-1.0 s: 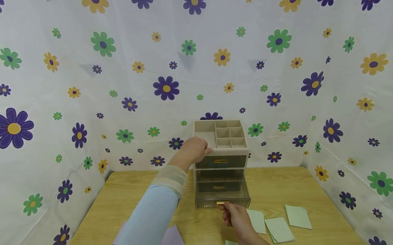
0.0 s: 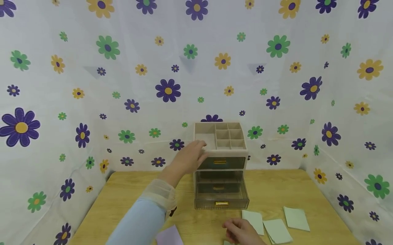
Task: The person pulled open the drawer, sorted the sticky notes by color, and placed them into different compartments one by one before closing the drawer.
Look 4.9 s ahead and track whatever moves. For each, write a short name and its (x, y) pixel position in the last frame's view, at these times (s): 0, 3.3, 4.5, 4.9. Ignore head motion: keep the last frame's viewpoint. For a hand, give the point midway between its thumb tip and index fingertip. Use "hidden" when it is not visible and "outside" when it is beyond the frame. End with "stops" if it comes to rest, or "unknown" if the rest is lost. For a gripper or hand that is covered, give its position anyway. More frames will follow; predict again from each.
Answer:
green sticky note pad: (297, 218) hidden (276, 186) (266, 180)
left hand: (200, 148) (192, 195) stops

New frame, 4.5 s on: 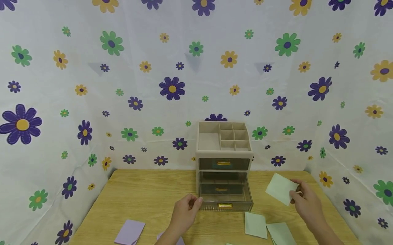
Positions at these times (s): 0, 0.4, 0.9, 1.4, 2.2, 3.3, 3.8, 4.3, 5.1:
green sticky note pad: (282, 189) (272, 183) (250, 181) (231, 185) (224, 195) stops
right hand: (278, 180) (269, 173) (249, 172) (229, 173) (221, 184) (220, 184) (227, 177) (248, 188) (246, 208)

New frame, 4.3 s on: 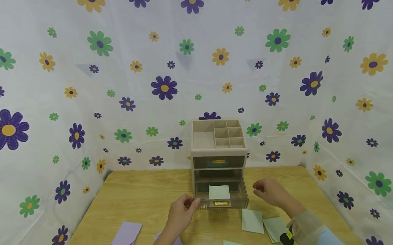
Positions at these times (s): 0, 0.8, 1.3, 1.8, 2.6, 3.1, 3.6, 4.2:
green sticky note pad: (252, 221) (252, 221) (253, 221) (252, 221) (253, 218) (255, 213) (260, 198) (252, 172)
right hand: (243, 185) (242, 205) (242, 213) (242, 212) (245, 205) (247, 198) (251, 185) (248, 164)

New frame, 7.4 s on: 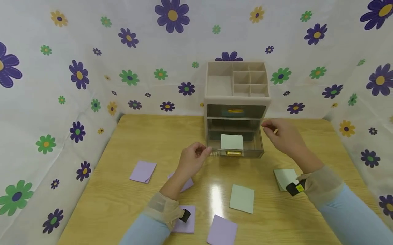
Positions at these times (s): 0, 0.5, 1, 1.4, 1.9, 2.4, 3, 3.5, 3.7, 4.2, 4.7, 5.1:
green sticky note pad: (286, 179) (286, 179) (289, 184) (289, 184) (290, 185) (290, 186) (292, 172) (287, 157) (281, 151) (262, 140) (246, 135) (239, 136)
right hand: (252, 128) (267, 160) (271, 174) (272, 175) (274, 175) (275, 169) (276, 154) (272, 138) (267, 134) (250, 124) (236, 121) (228, 122)

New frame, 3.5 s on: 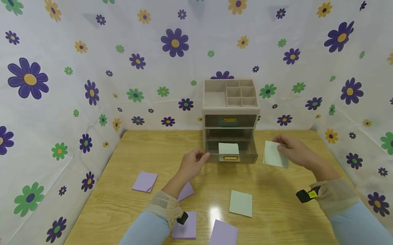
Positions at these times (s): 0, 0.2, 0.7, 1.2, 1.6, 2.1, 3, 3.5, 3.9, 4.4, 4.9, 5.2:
green sticky note pad: (276, 154) (271, 149) (254, 140) (240, 138) (234, 140) (230, 144) (229, 148) stops
right hand: (264, 142) (259, 138) (243, 130) (231, 128) (224, 130) (220, 134) (218, 144) (219, 144) (219, 139) (227, 150) (230, 177) (231, 189)

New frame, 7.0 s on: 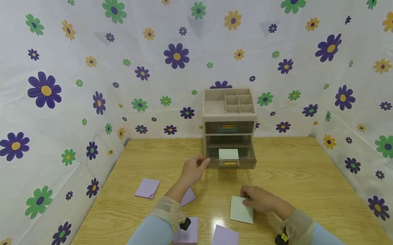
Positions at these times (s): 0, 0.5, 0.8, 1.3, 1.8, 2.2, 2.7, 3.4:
green sticky note pad: (242, 210) (242, 206) (242, 198) (245, 180) (242, 160) (234, 149) (230, 146) (229, 151)
right hand: (233, 195) (234, 190) (235, 182) (238, 166) (235, 148) (227, 138) (222, 135) (220, 142)

